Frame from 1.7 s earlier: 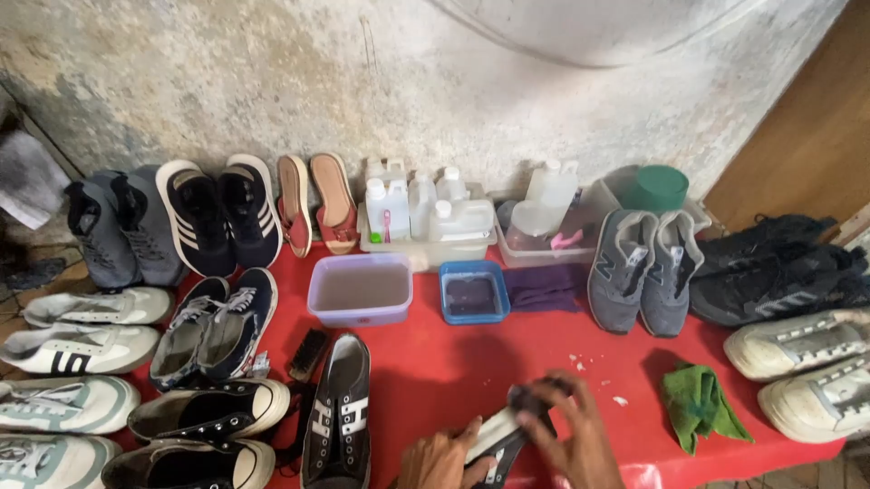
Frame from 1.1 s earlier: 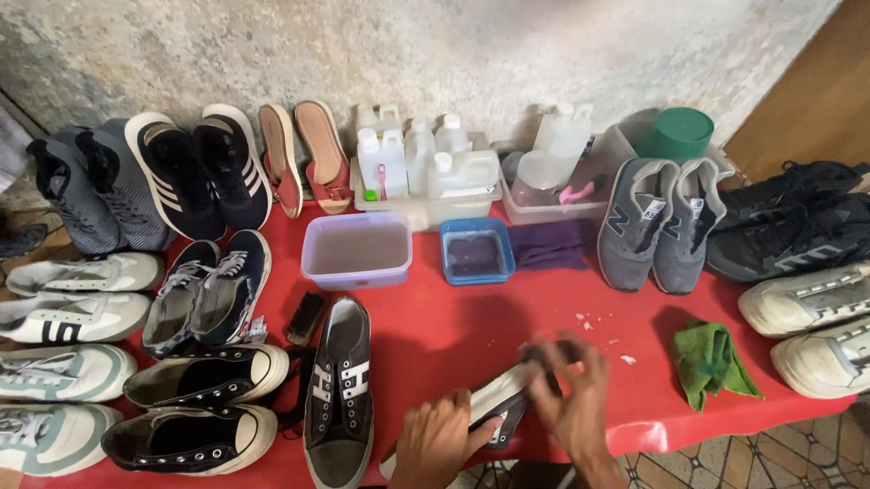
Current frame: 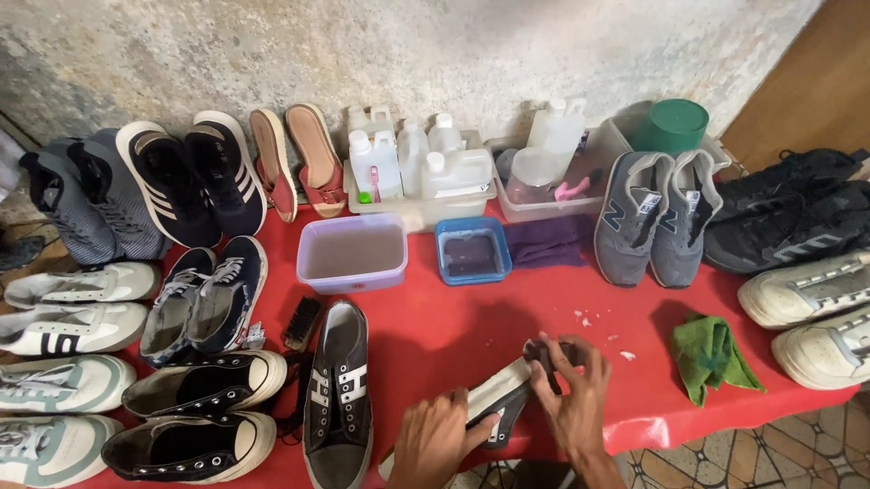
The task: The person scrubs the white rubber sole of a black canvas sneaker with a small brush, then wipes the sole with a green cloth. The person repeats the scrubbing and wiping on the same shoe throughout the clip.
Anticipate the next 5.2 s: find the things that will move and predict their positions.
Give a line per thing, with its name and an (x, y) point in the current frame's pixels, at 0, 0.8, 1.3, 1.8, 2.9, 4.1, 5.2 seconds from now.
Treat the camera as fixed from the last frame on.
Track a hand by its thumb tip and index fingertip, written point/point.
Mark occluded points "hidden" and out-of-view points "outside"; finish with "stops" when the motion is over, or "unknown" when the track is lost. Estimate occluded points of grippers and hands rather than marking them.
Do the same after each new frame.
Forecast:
small dark scrubbing brush: (555, 353) (565, 361) (568, 367) (550, 378) (520, 377) (552, 356) (525, 376)
right hand: (531, 368)/(543, 336) (544, 369)/(554, 340) (541, 377)/(551, 347) (532, 395)/(534, 365) (490, 404)/(490, 365) (531, 366)/(536, 337) (506, 400)/(514, 362)

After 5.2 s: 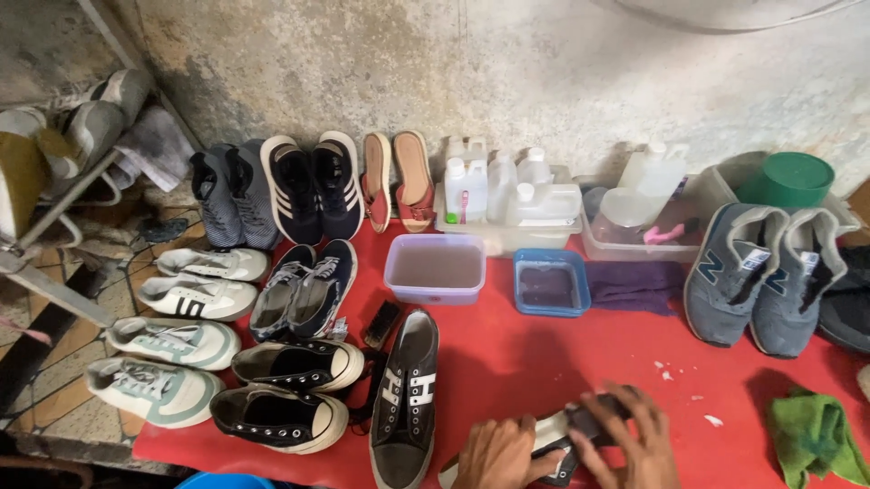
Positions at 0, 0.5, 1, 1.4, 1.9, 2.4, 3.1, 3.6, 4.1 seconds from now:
small dark scrubbing brush: (598, 413) (616, 412) (632, 414) (614, 417) (634, 413) (628, 402) (636, 393) (600, 408) (598, 417)
left hand: (565, 454)/(522, 434) (565, 454)/(521, 432) (565, 452)/(522, 432) (564, 455)/(522, 429) (562, 456)/(522, 428) (560, 456)/(520, 424) (560, 454)/(521, 416) (564, 453)/(520, 428) (562, 455)/(520, 428)
right hand: (574, 434)/(588, 396) (589, 425)/(600, 397) (607, 425)/(619, 405) (584, 429)/(591, 403) (627, 426)/(640, 398) (615, 416)/(617, 383) (607, 399)/(616, 374) (570, 419)/(568, 395) (574, 431)/(572, 398)

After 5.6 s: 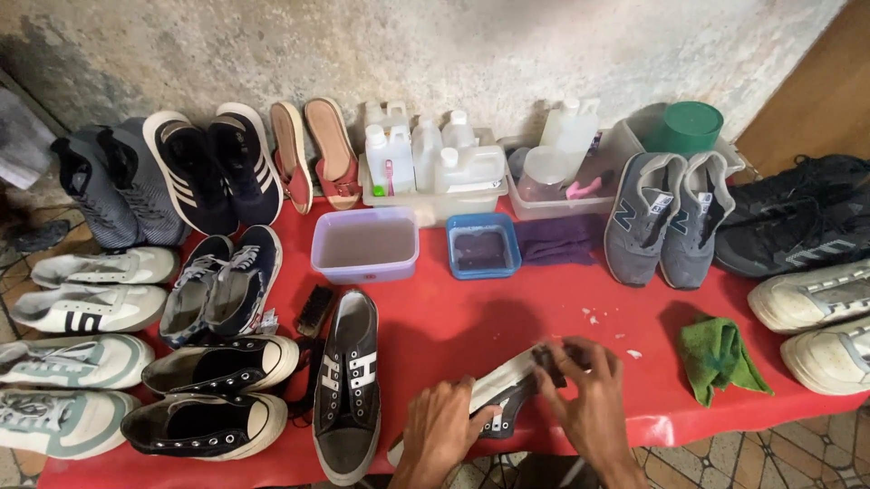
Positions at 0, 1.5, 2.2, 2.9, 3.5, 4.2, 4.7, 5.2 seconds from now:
small dark scrubbing brush: (563, 359) (550, 368) (539, 374) (540, 364) (574, 357) (529, 384) (572, 361) (567, 352)
right hand: (534, 377)/(546, 343) (523, 382)/(529, 353) (517, 388)/(514, 362) (514, 375)/(513, 352) (547, 371)/(554, 342) (504, 404)/(501, 376) (546, 365)/(555, 339) (567, 360)/(567, 332)

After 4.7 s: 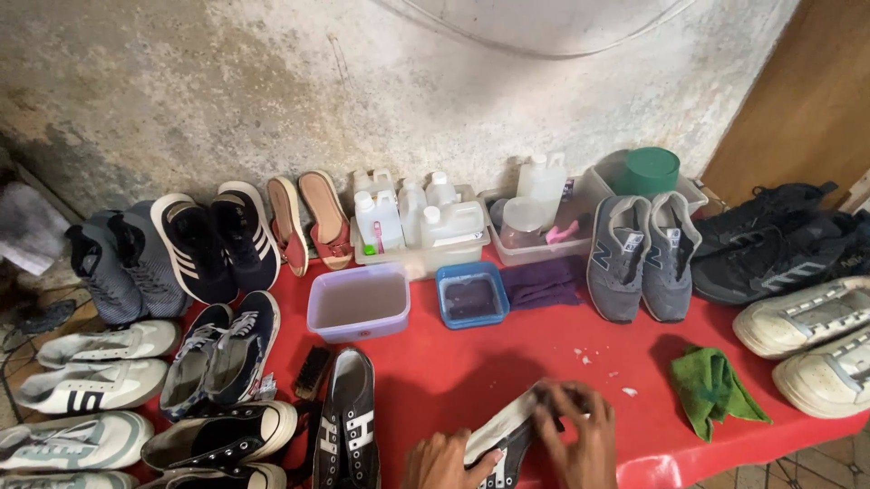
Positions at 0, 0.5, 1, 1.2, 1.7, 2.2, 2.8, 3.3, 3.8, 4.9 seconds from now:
small dark scrubbing brush: (561, 403) (556, 394) (542, 395) (553, 383) (552, 381) (524, 400) (535, 388) (550, 388) (515, 405) (528, 405)
left hand: (498, 454)/(465, 437) (497, 455)/(462, 444) (498, 450)/(460, 436) (500, 456)/(461, 437) (501, 453)/(464, 434) (503, 450)/(463, 441) (502, 452)/(461, 412) (502, 452)/(464, 427) (501, 452)/(461, 436) (501, 454)/(463, 427)
right hand: (537, 410)/(542, 383) (557, 403)/(555, 374) (532, 412)/(526, 381) (533, 401)/(531, 372) (532, 398)/(532, 366) (502, 413)/(497, 384) (511, 401)/(511, 374) (529, 403)/(528, 377) (489, 418)/(483, 392) (507, 418)/(503, 391)

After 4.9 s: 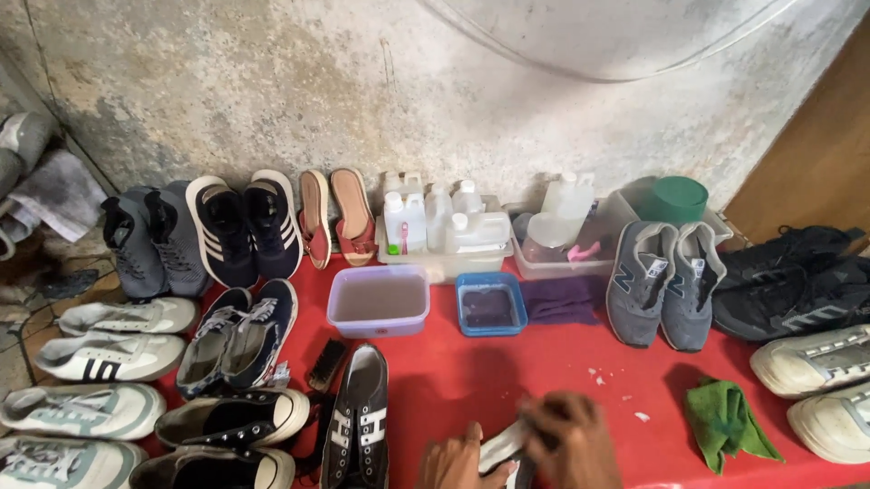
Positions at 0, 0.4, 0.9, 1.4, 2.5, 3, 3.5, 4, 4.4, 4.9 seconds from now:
small dark scrubbing brush: (545, 420) (545, 428) (565, 416) (539, 429) (565, 423) (574, 421) (573, 408) (551, 411) (556, 411) (529, 429)
left hand: (511, 467)/(474, 436) (508, 467)/(474, 437) (507, 465)/(471, 431) (508, 473)/(472, 434) (507, 474)/(470, 432) (509, 471)/(470, 427) (506, 470)/(467, 423) (472, 446)/(472, 425) (511, 473)/(469, 422) (473, 420)/(465, 454)
right hand: (523, 431)/(521, 403) (519, 444)/(515, 415) (542, 423)/(541, 396) (516, 447)/(511, 417) (553, 436)/(549, 410) (546, 431)/(549, 406) (557, 416)/(563, 386) (543, 421)/(539, 389) (535, 421)/(534, 389) (506, 451)/(498, 419)

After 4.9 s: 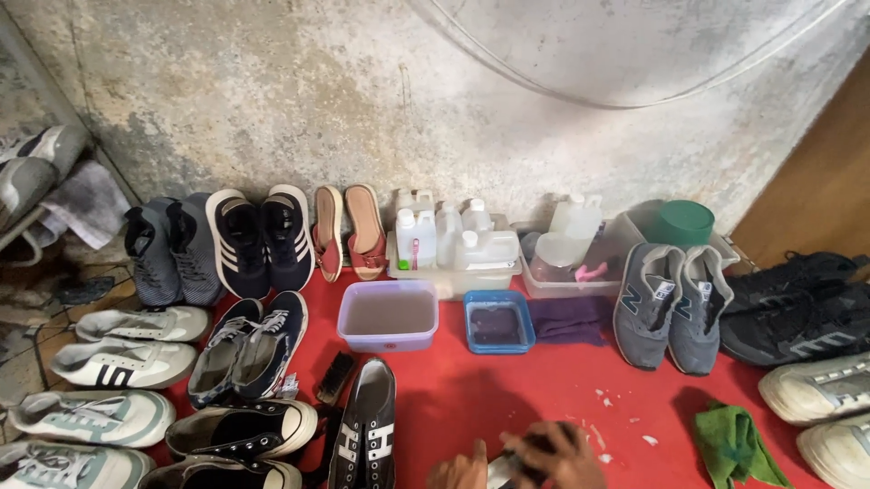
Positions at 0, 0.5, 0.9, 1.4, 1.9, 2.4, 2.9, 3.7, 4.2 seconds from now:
small dark scrubbing brush: (536, 448) (524, 455) (544, 440) (562, 424) (539, 433) (549, 434) (553, 433) (613, 436) (626, 441)
green cloth: (734, 447) (734, 447) (734, 447) (734, 447) (734, 447) (734, 447) (734, 447) (734, 447) (720, 426)
left hand: (479, 438)/(469, 473) (483, 462)/(479, 445) outside/(475, 452) outside/(475, 436) outside/(478, 451) outside/(477, 450) outside/(477, 453) outside/(475, 451) outside/(476, 458)
right hand: (512, 470)/(505, 437) (495, 471)/(490, 440) (522, 452)/(522, 426) (540, 441)/(553, 409) (523, 464)/(529, 426) (526, 463)/(538, 424) (523, 453)/(538, 418) (585, 446)/(613, 429) (714, 445)/(712, 428)

